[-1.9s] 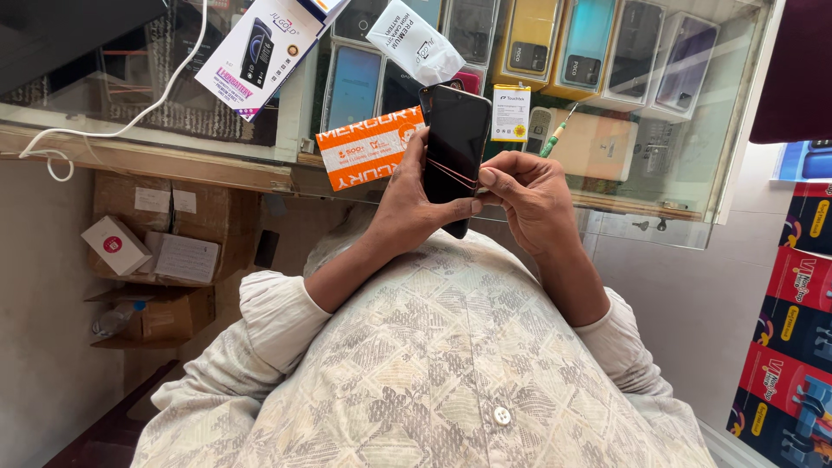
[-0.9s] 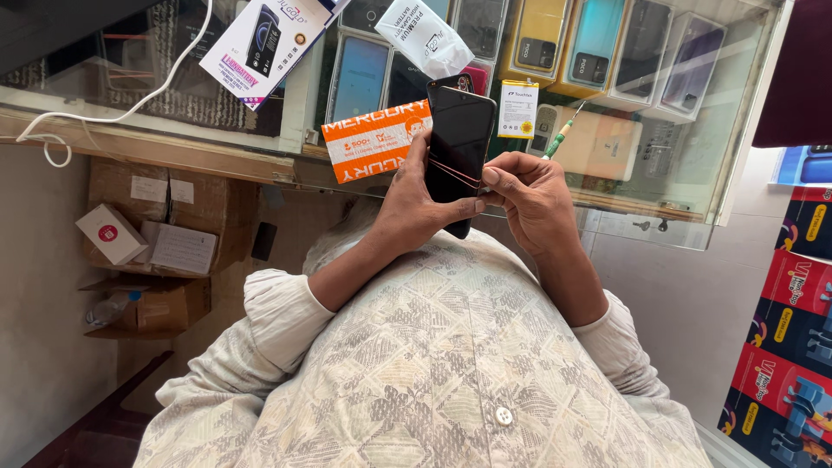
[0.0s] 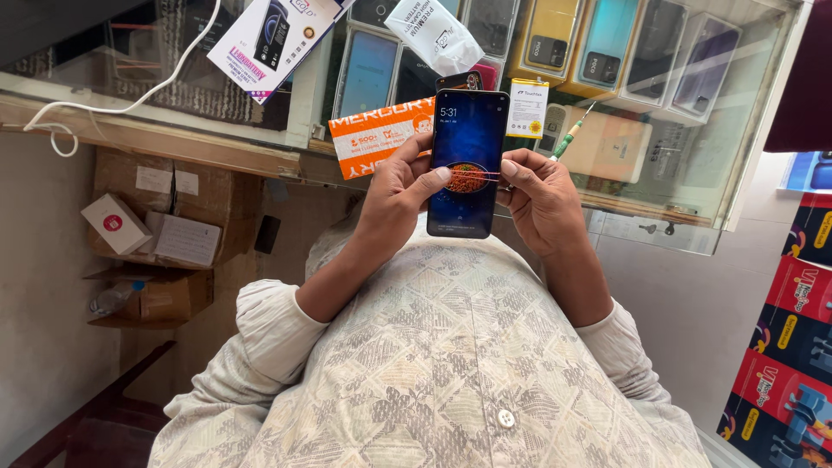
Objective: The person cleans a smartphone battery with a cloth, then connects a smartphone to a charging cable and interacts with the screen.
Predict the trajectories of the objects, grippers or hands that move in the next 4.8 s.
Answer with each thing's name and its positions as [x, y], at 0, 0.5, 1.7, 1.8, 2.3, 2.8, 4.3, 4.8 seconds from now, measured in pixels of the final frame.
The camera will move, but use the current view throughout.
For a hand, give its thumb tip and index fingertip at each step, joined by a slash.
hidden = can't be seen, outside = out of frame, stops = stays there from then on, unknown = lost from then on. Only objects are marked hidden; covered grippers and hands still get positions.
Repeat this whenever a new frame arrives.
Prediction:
black smartphone with red rubber band: [465, 164] [445, 166] [227, 165] [214, 181] [62, 242] outside outside outside
left hand: [446, 173]/[450, 136] [413, 172]/[425, 141] [144, 182]/[210, 142] [127, 202]/[204, 156] outside/[56, 200] outside outside outside
right hand: [511, 161]/[501, 161] [493, 160]/[482, 162] [291, 164]/[280, 155] [277, 176]/[266, 167] [154, 190]/[145, 177] [10, 228]/[25, 224] [85, 237]/[81, 229] [111, 228]/[110, 222]

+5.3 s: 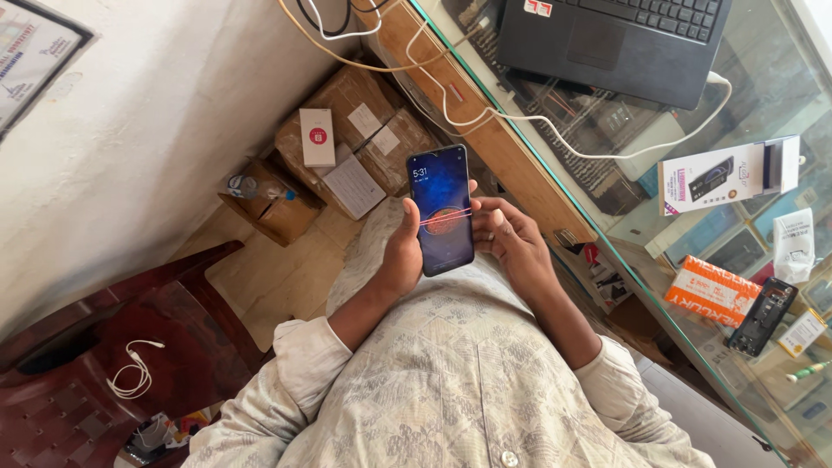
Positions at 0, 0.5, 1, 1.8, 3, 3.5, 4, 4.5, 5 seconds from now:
black smartphone with red rubber band: [441, 211] [493, 210] [549, 238] [556, 253] [558, 263] [567, 243] [570, 239] [587, 250] [529, 221]
white charging cable: [322, 32] [322, 32] [322, 32] [322, 32] [322, 32] outside outside outside [318, 35]
left hand: [402, 198]/[465, 184] [454, 212]/[490, 185] [368, 61]/[374, 65] outside outside [366, 10]/[362, 2] [351, 36]/[346, 13] [360, 54]/[357, 52] [408, 152]/[421, 148]
right hand: [495, 211]/[468, 204] [518, 208]/[496, 196] [580, 242]/[561, 220] [586, 261]/[564, 240] [584, 272]/[562, 253] [590, 254]/[570, 232] [596, 248]/[574, 225] [613, 263]/[591, 237] [576, 226]/[552, 199]

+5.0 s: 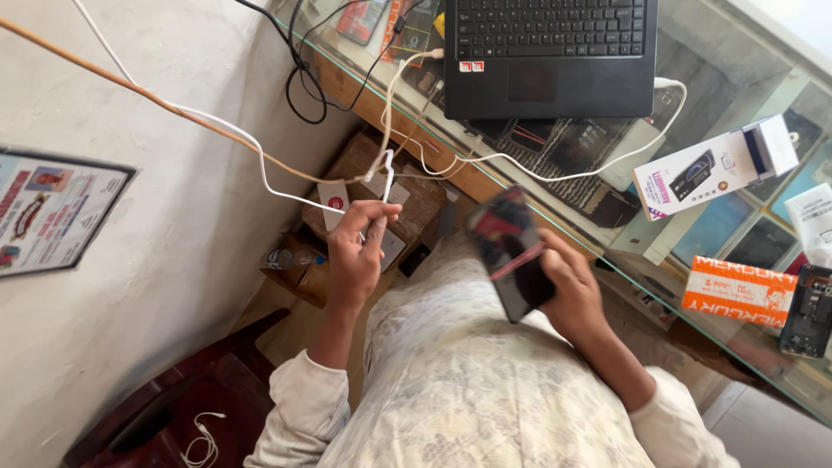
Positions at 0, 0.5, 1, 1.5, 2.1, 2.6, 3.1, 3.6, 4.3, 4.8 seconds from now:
black smartphone with red rubber band: [512, 255] [485, 212] [433, 224] [423, 269] [419, 266] [381, 238] [381, 227] [385, 234] [378, 235] [362, 239]
white charging cable: [260, 156] [274, 192] [336, 250] [564, 286] hidden [344, 353] [234, 372] [252, 404] [260, 357] [298, 372]
left hand: [385, 215]/[395, 209] [365, 201]/[380, 187] [410, 238]/[444, 220] [402, 262]/[427, 241] [413, 245]/[414, 252] [336, 231]/[401, 178] [321, 209]/[373, 169] [332, 220]/[373, 173] [334, 225]/[365, 171] [343, 232]/[357, 172]
right hand: [554, 253]/[533, 230] [520, 205]/[487, 195] [471, 235]/[465, 217] [493, 183]/[454, 207] [544, 144]/[512, 129] [539, 198]/[525, 150] [482, 272]/[479, 262] [469, 275]/[476, 258] [490, 267]/[471, 267] [459, 276]/[460, 272]

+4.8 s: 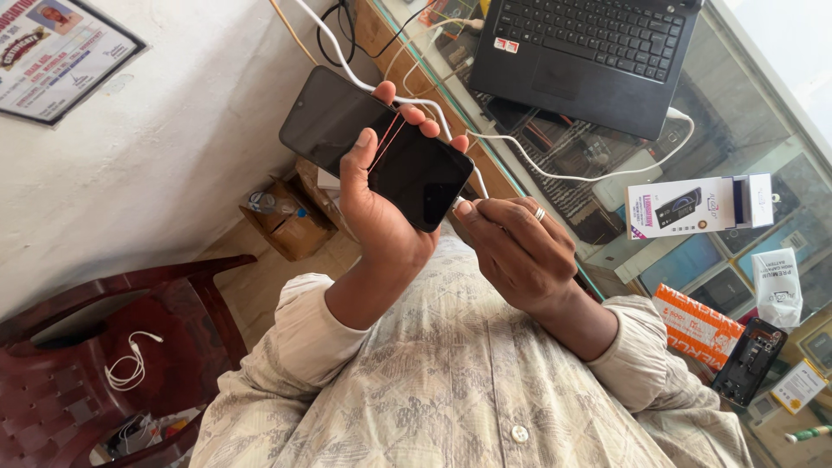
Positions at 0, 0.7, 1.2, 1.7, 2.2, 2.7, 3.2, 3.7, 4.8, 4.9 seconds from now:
black smartphone with red rubber band: [377, 148] [429, 140] [513, 147] [486, 140] [478, 143] [502, 152] [533, 186] [537, 211] [654, 281] [664, 279]
white charging cable: [358, 81] outside [370, 52] [346, 62] [335, 71] [341, 71] [341, 82] [381, 126] [559, 231] [570, 226]
left hand: [363, 132]/[390, 82] [383, 108]/[481, 95] [475, 110]/[575, 129] [439, 100]/[545, 125] [426, 90]/[532, 115] [454, 94]/[554, 131] [487, 143]/[565, 180] [490, 186]/[567, 222] [623, 274]/[670, 263] [632, 271]/[676, 259]
right hand: [457, 212]/[461, 204] [665, 383]/[594, 326] unknown

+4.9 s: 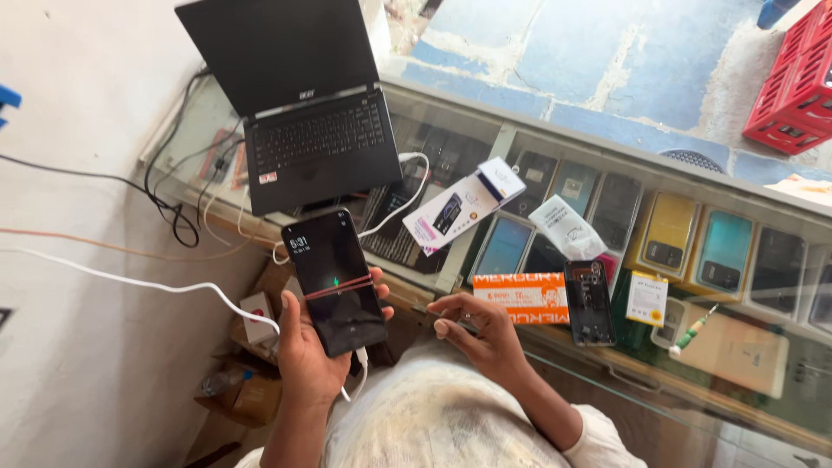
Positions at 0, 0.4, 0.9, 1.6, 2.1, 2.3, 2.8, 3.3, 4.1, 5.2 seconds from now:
black smartphone with red rubber band: [335, 282] [362, 272] [364, 252] [321, 243] [316, 253] [311, 251] [306, 251] [321, 253] stops
white charging cable: [175, 289] [182, 280] [177, 271] [142, 275] [139, 282] [139, 284] [137, 287] [154, 287] [157, 293] [164, 288]
left hand: [280, 291]/[350, 262] [311, 275]/[379, 253] [314, 250]/[387, 238] [270, 243]/[342, 231] [265, 252]/[335, 244] [259, 251]/[330, 240] [257, 255]/[325, 241] [269, 264]/[339, 256] stops
right hand: [434, 325]/[432, 311] [445, 310]/[438, 294] outside/[475, 397] [308, 426]/[317, 310] [336, 334]/[360, 254] [319, 358]/[345, 279] [303, 372]/[328, 298] [286, 367]/[306, 291] [305, 387]/[323, 319] [296, 387]/[311, 316]

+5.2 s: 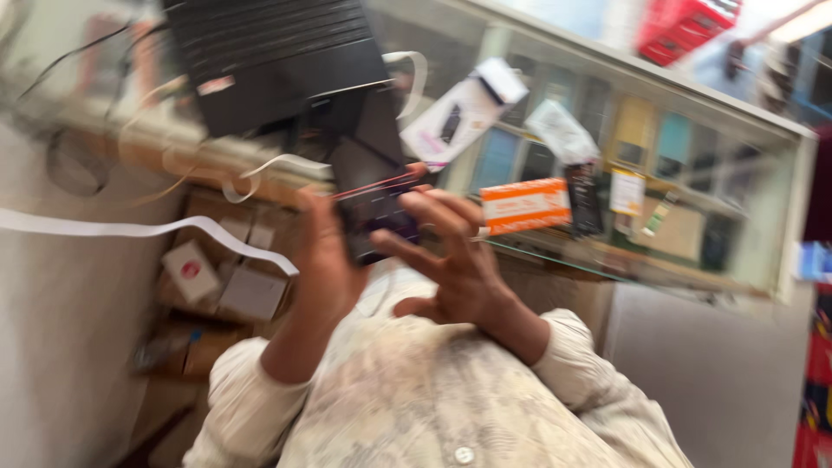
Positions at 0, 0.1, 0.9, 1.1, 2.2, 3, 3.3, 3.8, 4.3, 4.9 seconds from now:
black smartphone with red rubber band: [368, 173] [364, 175] [366, 172] [366, 170] [370, 170] [379, 171] [379, 167] [379, 164] [383, 164] [373, 161]
white charging cable: [162, 229] [168, 232] [217, 226] [160, 233] [142, 240] [141, 239] [143, 237] [140, 233] [137, 232] [143, 231]
left hand: [305, 191]/[382, 176] [290, 195]/[383, 174] [294, 187]/[388, 169] [299, 188]/[387, 172] [301, 190]/[397, 166] [310, 192]/[390, 175] [309, 185]/[396, 162] [307, 180]/[398, 158] [313, 185]/[393, 181] [302, 177]/[402, 162]
right hand: [390, 315]/[381, 237] [388, 317]/[380, 240] [396, 310]/[394, 235] [408, 295]/[408, 220] [417, 296]/[409, 218] [388, 289]/[382, 207] [404, 279]/[400, 200] [415, 276]/[412, 198] [373, 293]/[368, 207] [419, 297]/[405, 220]

